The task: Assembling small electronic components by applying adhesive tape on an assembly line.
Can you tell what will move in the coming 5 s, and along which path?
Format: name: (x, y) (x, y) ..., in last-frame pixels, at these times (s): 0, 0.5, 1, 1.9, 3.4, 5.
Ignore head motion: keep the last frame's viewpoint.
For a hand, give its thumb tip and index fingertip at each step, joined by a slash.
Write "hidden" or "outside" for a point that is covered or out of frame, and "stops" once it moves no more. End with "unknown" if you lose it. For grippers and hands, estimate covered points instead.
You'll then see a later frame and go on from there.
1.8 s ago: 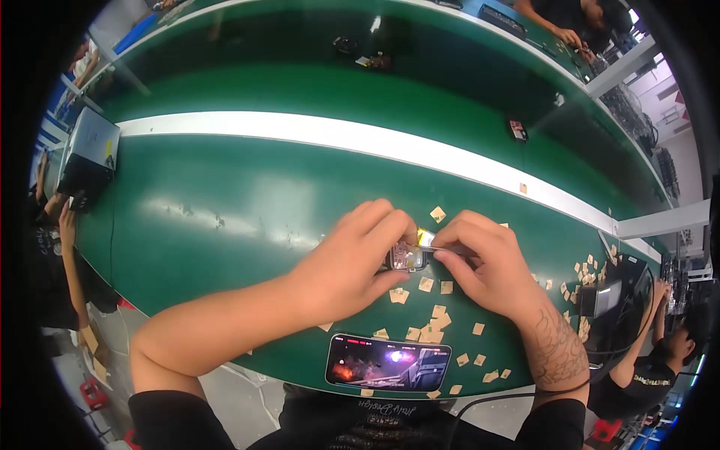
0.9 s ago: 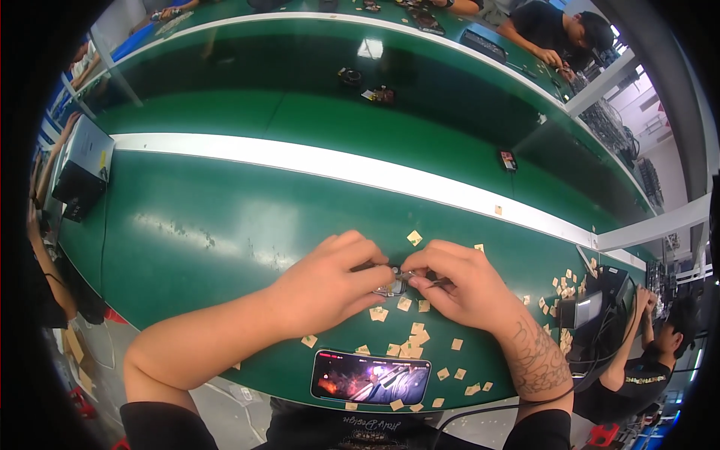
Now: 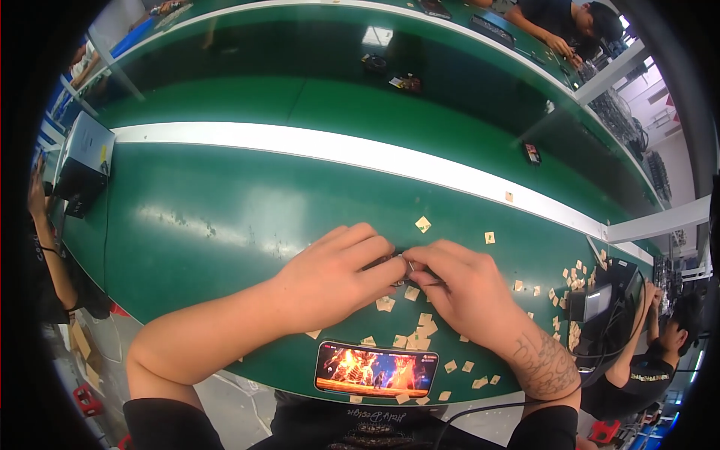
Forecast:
small black electronic module with battery: (399, 271) (397, 272) (385, 277) (410, 288) (479, 103) (461, 127)
small black electronic module with battery: (407, 83) (407, 83) (407, 83) (407, 83) hidden (400, 260)
left hand: (381, 291)/(395, 270) (383, 291)/(394, 263) (387, 289)/(396, 260) (388, 290)/(398, 261) (459, 112)/(475, 89) (395, 284)/(401, 243)
right hand: (416, 277)/(409, 256) (410, 276)/(407, 257) (408, 274)/(405, 257) (415, 258)/(414, 236) (433, 224)/(431, 215) (438, 280)/(422, 265)

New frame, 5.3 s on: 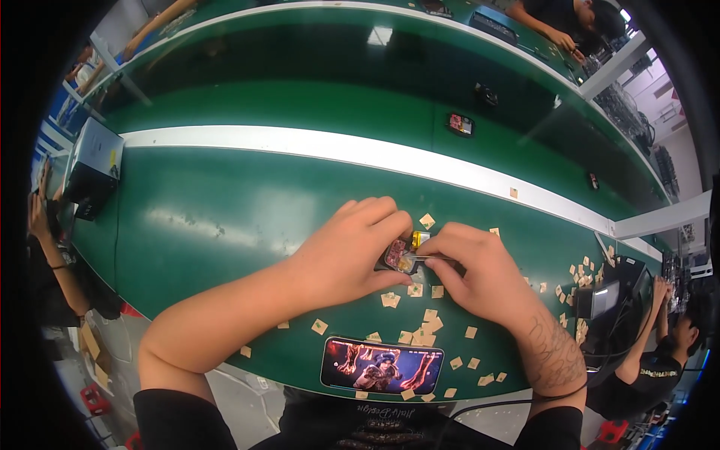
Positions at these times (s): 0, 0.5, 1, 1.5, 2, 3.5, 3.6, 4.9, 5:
small black electronic module with battery: (402, 256) (402, 259) (399, 256) (404, 260) (405, 261) (437, 242) (444, 231) hidden hidden
small black electronic module with battery: (486, 96) (486, 96) (486, 96) (486, 96) (486, 96) (486, 96) (486, 96) (573, 131) (552, 141)
metal tweezers: (433, 259) (451, 287) (428, 258) (453, 259) (436, 261) hidden hidden hidden hidden
left hand: (401, 281)/(403, 238) (386, 285)/(411, 236) (387, 279)/(403, 242) (383, 285)/(396, 268) (386, 283)/(401, 262) (407, 249)/(415, 231) (419, 235)/(425, 219) (564, 138)/(569, 131) (541, 148)/(546, 133)
right hand: (434, 261)/(425, 253) (441, 295)/(448, 289) (431, 263)/(424, 250) (434, 272)/(426, 254) (417, 266)/(413, 249) (435, 245)/(435, 226) (442, 235)/(443, 214) (422, 276)/(422, 258) (421, 281)/(422, 261)

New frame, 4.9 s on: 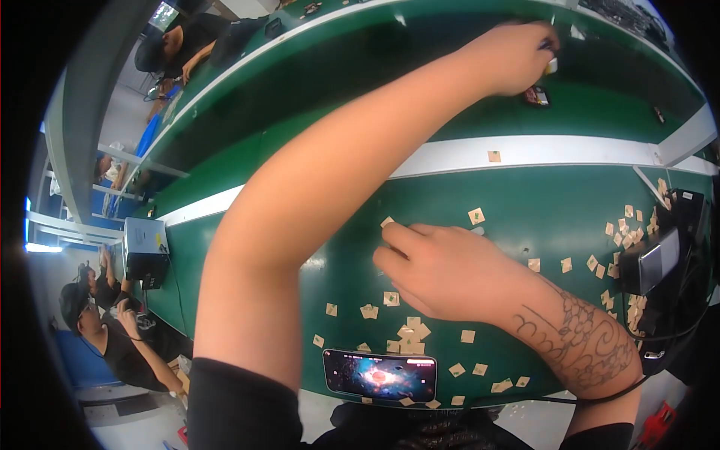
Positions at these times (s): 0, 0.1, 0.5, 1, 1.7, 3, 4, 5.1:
small black electronic module with battery: (548, 49) (503, 75) (323, 285) (299, 292) (313, 297) (316, 298) (313, 297) (325, 289)
metal tweezers: hidden hidden hidden (385, 283) (387, 293) hidden (423, 253) hidden
left hand: (546, 62)/(553, 52) (508, 88)/(511, 67) (375, 285)/(362, 262) (360, 306)/(371, 249) (373, 301)/(374, 253) (373, 303)/(377, 250) (373, 301)/(375, 249) (373, 300)/(380, 281)
right hand: (407, 279)/(400, 261) (406, 284)/(399, 265) (394, 290)/(374, 282) (408, 288)/(384, 279) (408, 299)/(391, 291) (420, 297)/(400, 286) (413, 270)/(411, 252) (399, 281)/(388, 266)

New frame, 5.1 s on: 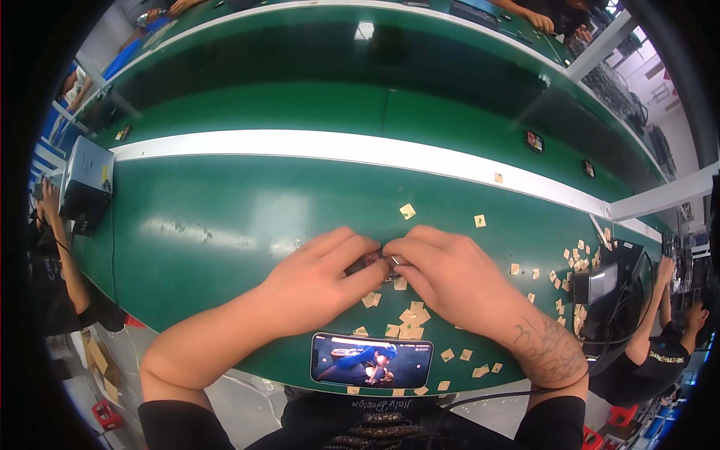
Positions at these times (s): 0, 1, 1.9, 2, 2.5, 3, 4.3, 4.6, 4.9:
small black electronic module with battery: (379, 262) (378, 268) (386, 248) (389, 247) (435, 193) (418, 107) (452, 118) stops
left hand: (366, 287)/(383, 267) (369, 285)/(379, 254) (382, 260)/(385, 240) (384, 255)/(387, 236) (413, 193)/(414, 179) (395, 115)/(398, 96) (409, 118)/(407, 90) stops
right hand: (403, 269)/(394, 253) (395, 259)/(393, 253) (401, 252)/(400, 237) (403, 249)/(403, 234) (439, 207)/(443, 181) (417, 214)/(416, 202) (428, 204)/(421, 199) (433, 208)/(423, 201) (433, 209)/(423, 200)

